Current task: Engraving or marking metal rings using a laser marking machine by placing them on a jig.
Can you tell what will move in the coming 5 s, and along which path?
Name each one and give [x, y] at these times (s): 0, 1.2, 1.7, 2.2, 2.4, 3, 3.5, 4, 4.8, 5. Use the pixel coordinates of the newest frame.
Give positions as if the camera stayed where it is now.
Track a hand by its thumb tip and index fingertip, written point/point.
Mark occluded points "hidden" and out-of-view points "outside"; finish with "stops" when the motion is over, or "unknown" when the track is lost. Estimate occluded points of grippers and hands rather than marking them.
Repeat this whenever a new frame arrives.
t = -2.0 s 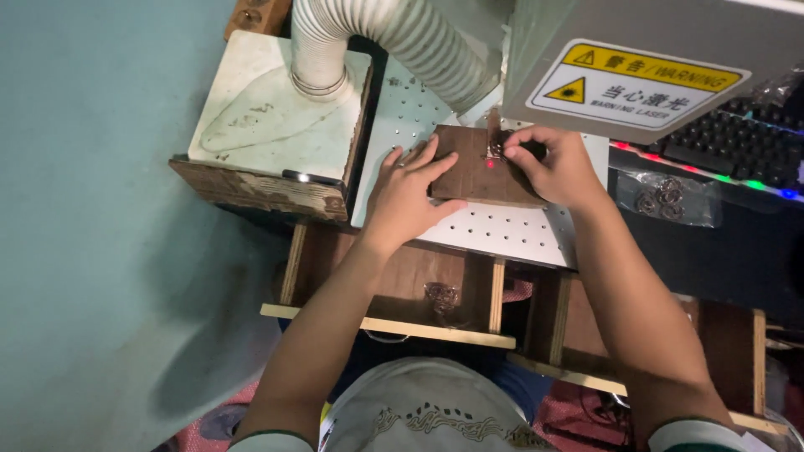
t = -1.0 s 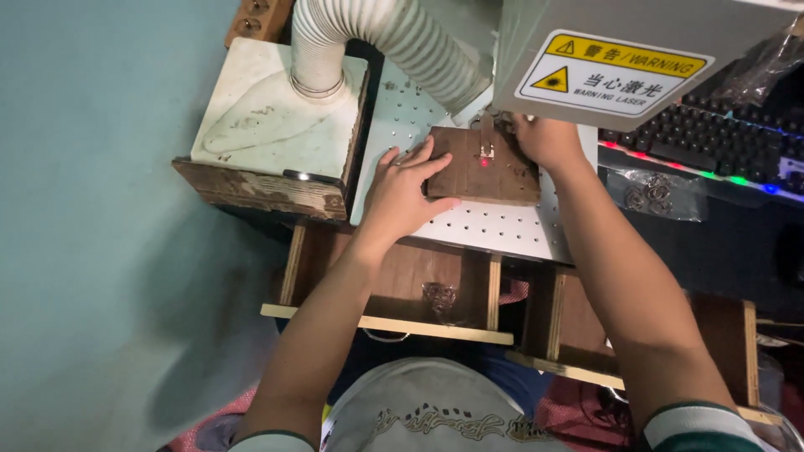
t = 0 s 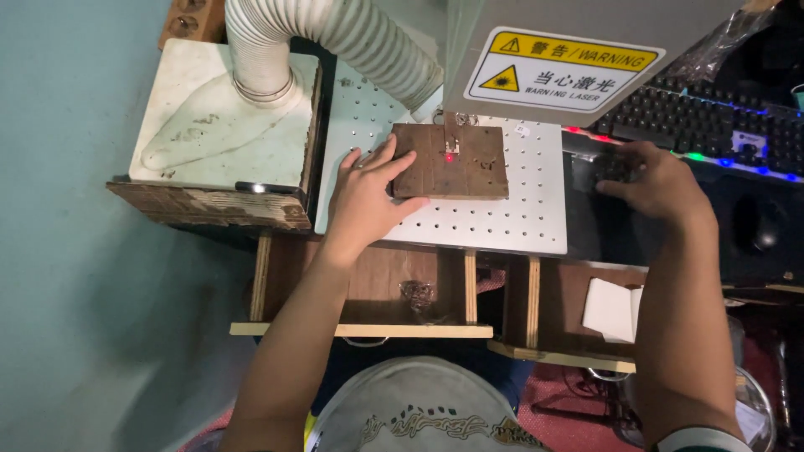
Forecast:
bunch of metal rings: [616, 167] [630, 174] [490, 214] [463, 215] [454, 212] [457, 209] stops
single metal ring: hidden hidden hidden hidden hidden hidden [476, 214] [496, 204] [477, 206] [479, 211]
left hand: [428, 203]/[413, 153] [428, 202]/[413, 153] [423, 203]/[413, 154] [437, 211]/[415, 155] [456, 234]/[441, 212] [468, 234]/[458, 224] [470, 225]/[456, 223] [470, 225]/[461, 216] [469, 220]/[471, 201] [470, 221]/[473, 206]
right hand: [603, 188]/[621, 158] [631, 174]/[640, 165] [489, 223]/[484, 207] [460, 213]/[458, 199] [452, 215]/[460, 200] [468, 225]/[470, 210] [478, 216]/[489, 211] [503, 202]/[511, 201] [477, 211]/[482, 197] [483, 213]/[488, 200]

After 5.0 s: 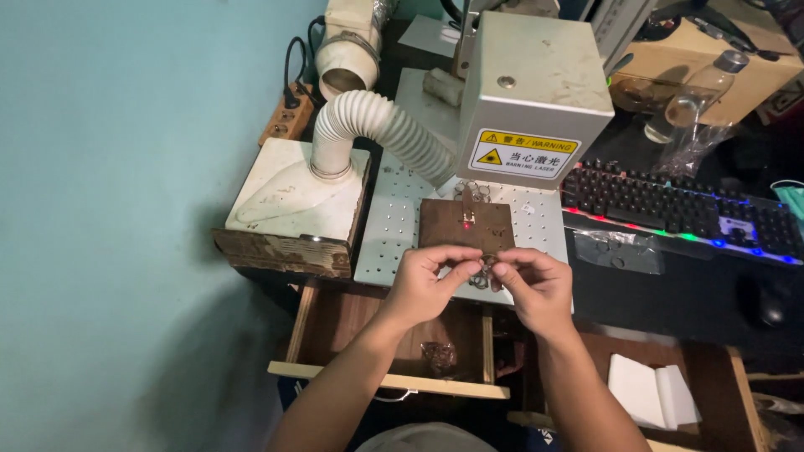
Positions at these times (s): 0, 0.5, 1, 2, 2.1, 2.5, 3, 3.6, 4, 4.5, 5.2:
single metal ring: [489, 260] [476, 266] [467, 225] stops
left hand: [480, 265]/[482, 253] [474, 269]/[473, 238] [460, 228]/[462, 220] [463, 230]/[465, 224] [463, 228]/[465, 223] [463, 226]/[466, 222] [454, 231]/[448, 210] [440, 260]/[421, 213] stops
right hand: [493, 266]/[497, 255] [478, 272]/[477, 262] [473, 226]/[475, 220] [479, 226]/[474, 220] [479, 225]/[474, 220] [478, 225]/[475, 219] [491, 240]/[507, 212] [492, 265]/[503, 224] [492, 265]/[504, 224] [493, 264]/[504, 224] [487, 228]/[483, 214]

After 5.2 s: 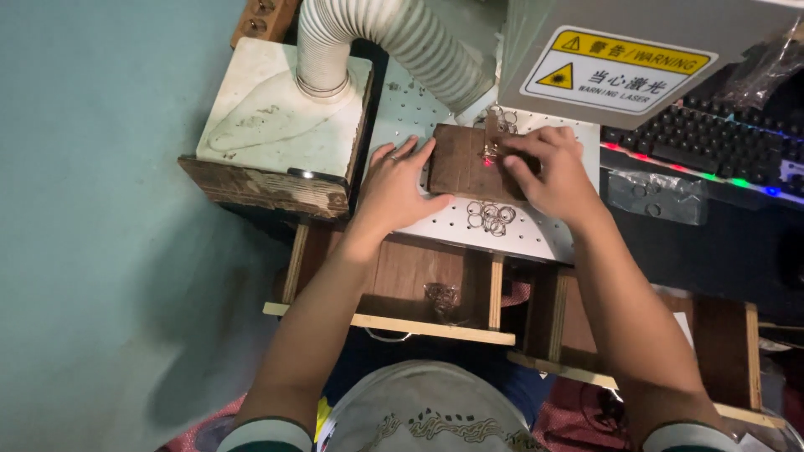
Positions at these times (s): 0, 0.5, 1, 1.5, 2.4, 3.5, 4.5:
left hand: [452, 200]/[431, 142] [451, 200]/[433, 143] [448, 200]/[450, 156] [473, 159]/[473, 151] [481, 159]/[483, 155] [453, 201]/[433, 142] [452, 201]/[431, 139]
right hand: [510, 164]/[506, 148] [496, 164]/[494, 150] [499, 162]/[502, 154] [502, 164]/[500, 156] [498, 160]/[499, 152] [515, 213]/[533, 153] [516, 215]/[538, 152]

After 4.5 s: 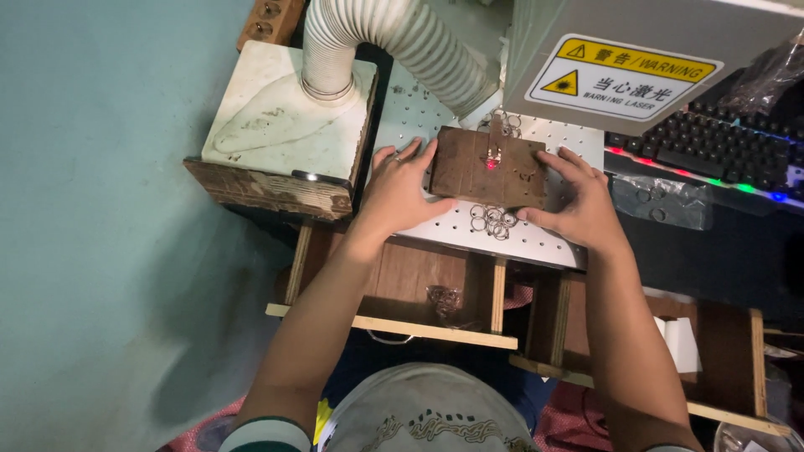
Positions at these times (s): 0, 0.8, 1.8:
single metal ring: [494, 161] [498, 159] [526, 153]
left hand: [455, 204]/[435, 143] [451, 189]/[446, 163] [491, 196]/[483, 207]
right hand: [520, 219]/[542, 156] [508, 155]/[511, 154] [526, 153]/[526, 149]

